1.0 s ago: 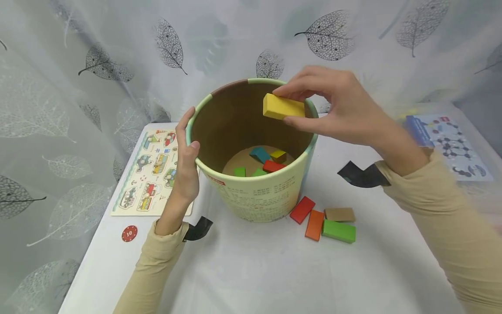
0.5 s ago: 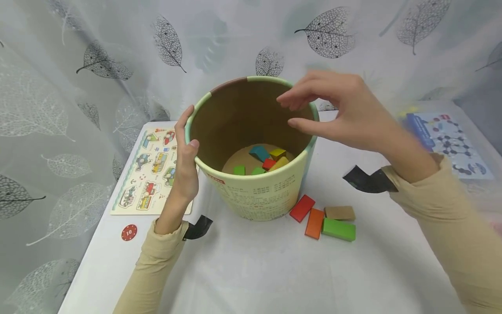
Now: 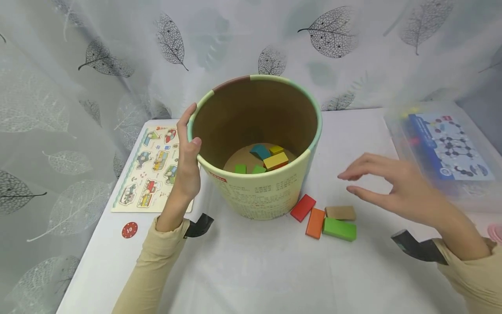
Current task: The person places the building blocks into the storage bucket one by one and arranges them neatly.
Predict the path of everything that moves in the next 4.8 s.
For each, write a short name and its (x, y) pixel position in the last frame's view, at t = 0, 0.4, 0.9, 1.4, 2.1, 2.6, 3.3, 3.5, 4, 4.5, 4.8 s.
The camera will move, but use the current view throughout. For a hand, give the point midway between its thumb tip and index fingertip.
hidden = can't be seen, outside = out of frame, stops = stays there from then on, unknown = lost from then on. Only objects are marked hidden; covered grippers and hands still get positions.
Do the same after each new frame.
natural wood block: (340, 213) (341, 213) (344, 210) (367, 132) (284, 103) hidden hidden hidden hidden hidden hidden
green rectangular block: (340, 229) (340, 229) (340, 229) (340, 229) (340, 229) (340, 229) (339, 229) (341, 229) (355, 207) (326, 111) (293, 106)
right hand: (347, 187) (347, 216) (344, 213) (371, 139) (288, 106) (314, 118) (333, 231) (336, 233) (354, 209) (331, 116) (297, 107)

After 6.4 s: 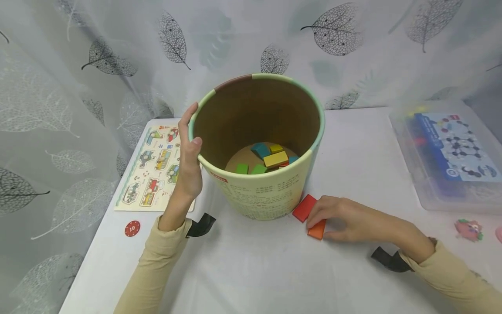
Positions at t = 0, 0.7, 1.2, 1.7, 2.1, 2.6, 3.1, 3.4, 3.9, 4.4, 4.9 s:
orange rectangular block: (318, 226) (324, 227) (346, 217) (315, 159) (286, 104) (280, 135) (275, 163) stops
red rectangular block: (304, 208) (304, 208) (304, 208) (304, 208) (304, 208) (304, 208) (304, 208) (304, 208) (306, 210) (309, 224) (345, 190)
right hand: (320, 231) (324, 229) (346, 221) unknown

